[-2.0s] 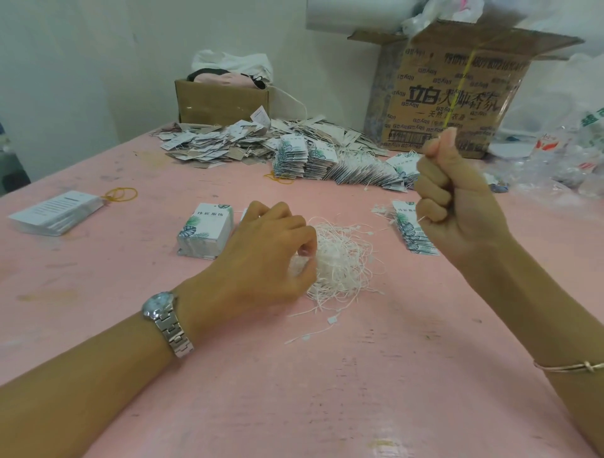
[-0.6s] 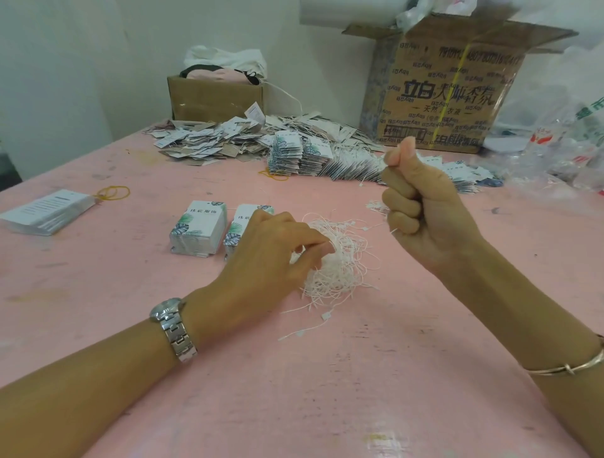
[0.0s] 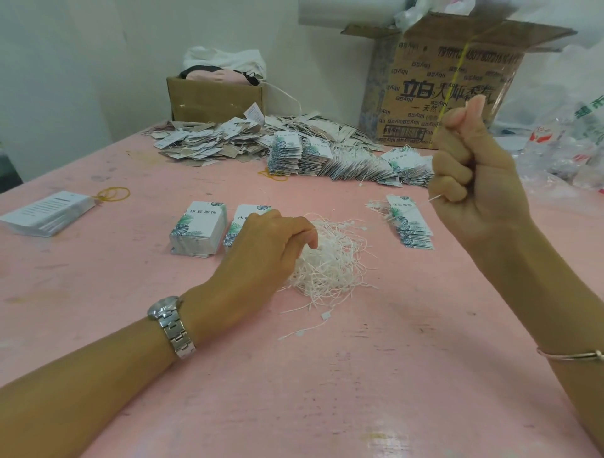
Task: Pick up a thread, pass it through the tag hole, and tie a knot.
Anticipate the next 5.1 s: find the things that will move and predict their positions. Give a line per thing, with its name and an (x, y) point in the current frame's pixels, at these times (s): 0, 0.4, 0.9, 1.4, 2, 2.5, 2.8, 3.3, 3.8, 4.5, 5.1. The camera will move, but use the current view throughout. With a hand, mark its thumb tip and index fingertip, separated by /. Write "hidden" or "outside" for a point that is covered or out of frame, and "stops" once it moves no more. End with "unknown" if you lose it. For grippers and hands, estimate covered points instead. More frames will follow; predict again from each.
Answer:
white tag string: (435, 196) (435, 199) (327, 215) (326, 214) (363, 182) (333, 211) (332, 213) hidden hidden hidden hidden
leaf-print paper tag: (245, 217) (245, 217) (245, 217) (245, 217) (245, 217) (259, 225) (265, 210) (325, 222) (320, 228) (317, 231) (317, 233)
leaf-print paper tag: (200, 220) (200, 220) (200, 220) (200, 220) (200, 220) (200, 220) (200, 220) (200, 220) (200, 220) (191, 199) (198, 208)
left hand: (309, 228)/(316, 246) (317, 234)/(323, 230) (324, 214)/(324, 212) (329, 221)/(323, 215) (277, 255)/(265, 218) (266, 243)/(263, 229) (282, 187)/(270, 192) (308, 209)/(286, 183) (208, 206)/(171, 224) (171, 165)/(153, 203) (186, 182)/(181, 200)
right hand: (473, 106)/(451, 123) (466, 108)/(447, 130) (328, 217)/(331, 233) (329, 214)/(329, 230) (340, 202)/(345, 206) (330, 213)/(334, 218) (331, 211)/(333, 220) (334, 214)/(335, 219) (331, 218)/(332, 223) (328, 222)/(329, 227) (327, 224)/(327, 229)

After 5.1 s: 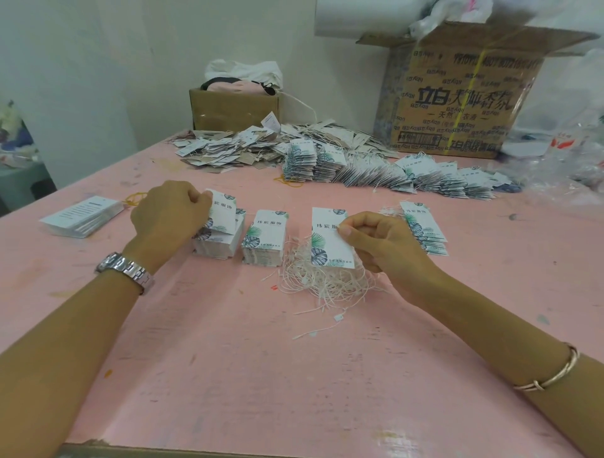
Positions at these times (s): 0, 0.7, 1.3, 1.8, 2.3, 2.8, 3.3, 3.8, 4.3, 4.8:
white tag string: hidden (335, 224) (333, 228) (349, 205) (345, 210) (340, 214) (337, 222) (348, 217) (353, 218) (356, 214)
leaf-print paper tag: (330, 237) (328, 262) (327, 267) hidden hidden hidden hidden (344, 253) (343, 255) (335, 260)
leaf-print paper tag: (219, 212) (318, 220) (320, 227) (316, 230) (335, 250) (332, 257) (325, 266) (320, 262) (316, 261) (310, 255)
left hand: (208, 189)/(202, 205) (305, 196)/(296, 217) (310, 202)/(312, 219) (304, 200)/(308, 216) (331, 215)/(333, 229) (336, 219)/(335, 208) (336, 225)/(335, 221) (315, 218)/(308, 218) (314, 215)/(309, 218) (307, 203)/(304, 205)
right hand: (340, 229)/(340, 234) (338, 226)/(338, 228) (336, 231)/(336, 233) (354, 207)/(354, 210) (349, 220)/(348, 215) (344, 222)/(342, 222) (341, 229)/(336, 230) (366, 214)/(361, 216) (376, 209)/(369, 211) (385, 196)/(382, 205)

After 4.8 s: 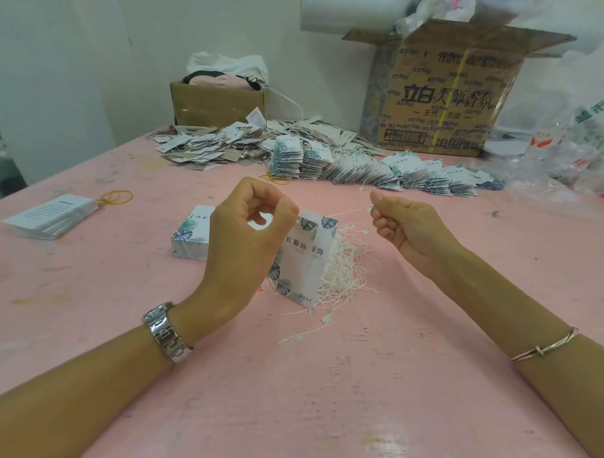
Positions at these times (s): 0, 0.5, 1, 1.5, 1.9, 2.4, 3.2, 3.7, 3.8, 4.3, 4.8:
white tag string: (343, 212) (329, 216) (329, 222) (327, 223) (325, 224) (325, 234) (323, 236) (316, 216) (309, 208) (270, 186) (276, 191)
leaf-print paper tag: (322, 260) (317, 277) (317, 281) (315, 281) (315, 281) hidden hidden (310, 282) (305, 284) hidden hidden
leaf-print paper tag: (296, 255) (302, 268) (302, 273) (300, 276) (301, 275) (304, 279) (304, 280) (296, 268) (291, 267) (291, 260) (293, 256)
left hand: (292, 201)/(289, 204) (315, 214)/(319, 202) (324, 226)/(324, 226) (325, 227)/(325, 227) (325, 228)/(325, 231) (321, 235)/(318, 237) (319, 236)/(315, 239) (304, 200)/(304, 204) (295, 188)/(297, 195) (257, 160)/(263, 168) (240, 161)/(247, 168)
right hand: (372, 193)/(370, 203) (352, 211)/(337, 199) (336, 219)/(328, 206) (333, 223)/(330, 212) (328, 226)/(328, 220) (330, 237)/(327, 230) (326, 240)/(323, 233) (340, 205)/(323, 191) (322, 226)/(321, 196) (304, 246)/(317, 198) (306, 246)/(301, 234)

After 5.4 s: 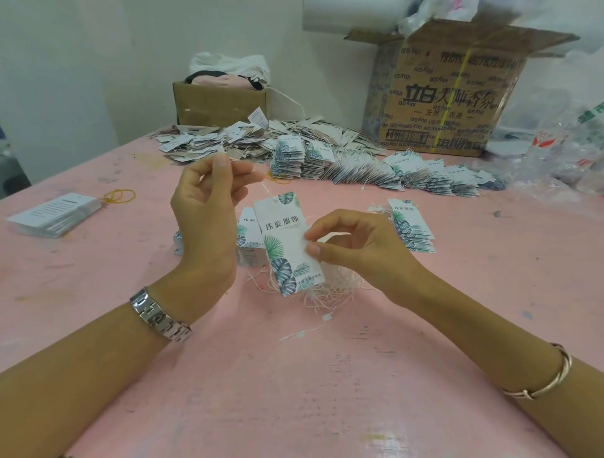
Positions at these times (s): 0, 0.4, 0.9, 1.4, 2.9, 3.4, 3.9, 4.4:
white tag string: (262, 184) (249, 167) (368, 182) (377, 209) hidden hidden hidden hidden
leaf-print paper tag: (288, 244) (302, 211) (391, 196) (410, 211) stops
white tag string: hidden hidden hidden hidden hidden (339, 244) (326, 225) (330, 182)
left hand: (220, 154)/(229, 160) (222, 156)/(230, 165) (287, 183)/(285, 185) (289, 185)/(289, 192) (328, 240)/(327, 240) (339, 252)/(341, 244) (317, 210)/(313, 212) (313, 212)/(311, 215)
right hand: (309, 251)/(309, 241) (326, 227)/(323, 214) (407, 199)/(403, 190) (428, 212)/(426, 206) (337, 259)/(352, 260) (338, 241)/(341, 246) (335, 242)/(339, 249) (347, 214)/(341, 212)

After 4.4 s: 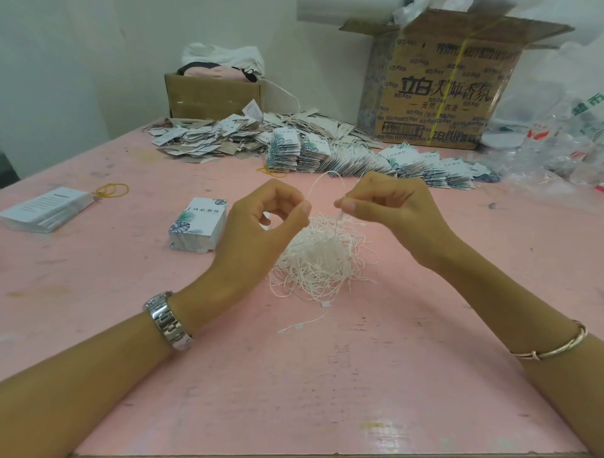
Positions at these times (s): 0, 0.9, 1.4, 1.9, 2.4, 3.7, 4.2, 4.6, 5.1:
white tag string: (327, 174) (346, 192) (333, 220) (320, 226) (343, 190) (334, 207) hidden hidden hidden
leaf-print paper tag: (244, 215) (244, 215) (244, 215) (244, 215) (244, 215) (321, 218) (320, 221) stops
left hand: (310, 205)/(308, 207) (315, 202)/(311, 222) (307, 199)/(311, 207) (319, 217)/(315, 227) (250, 212)/(260, 194) (303, 218)/(302, 234) (208, 167)/(173, 171) (198, 203)/(159, 209) (185, 195)/(151, 215)
right hand: (344, 205)/(338, 204) (376, 186)/(379, 189) (370, 223)/(363, 231) (322, 227)/(321, 228) (342, 197)/(350, 201) (334, 207)/(335, 213) (335, 212)/(337, 215) stops

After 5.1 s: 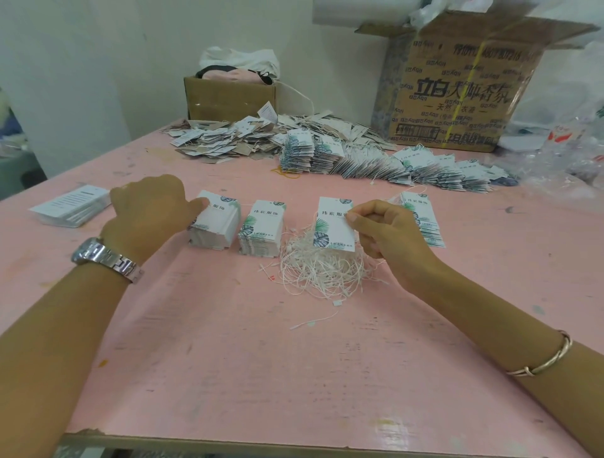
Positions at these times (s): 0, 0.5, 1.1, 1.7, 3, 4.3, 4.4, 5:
white tag string: hidden hidden (337, 211) (333, 217) hidden (337, 214) (334, 213) (358, 210)
leaf-print paper tag: (334, 224) (333, 224) (332, 238) hidden hidden hidden hidden (339, 254)
leaf-print paper tag: (215, 212) (215, 197) (320, 212) (318, 214) (338, 233) (316, 255) (315, 260) (312, 259)
left hand: (203, 194)/(170, 213) (204, 175)/(187, 203) (304, 194)/(303, 207) (311, 194)/(311, 201) (334, 213)/(331, 224) (335, 214)/(334, 213) (335, 217)/(331, 217) (316, 213)/(306, 216)
right hand: (346, 217)/(349, 219) (346, 218)/(348, 220) (341, 215)/(344, 216) (337, 221)/(339, 220) (356, 213)/(355, 200) (339, 219)/(335, 222) (337, 221)/(333, 221) (385, 200)/(383, 195)

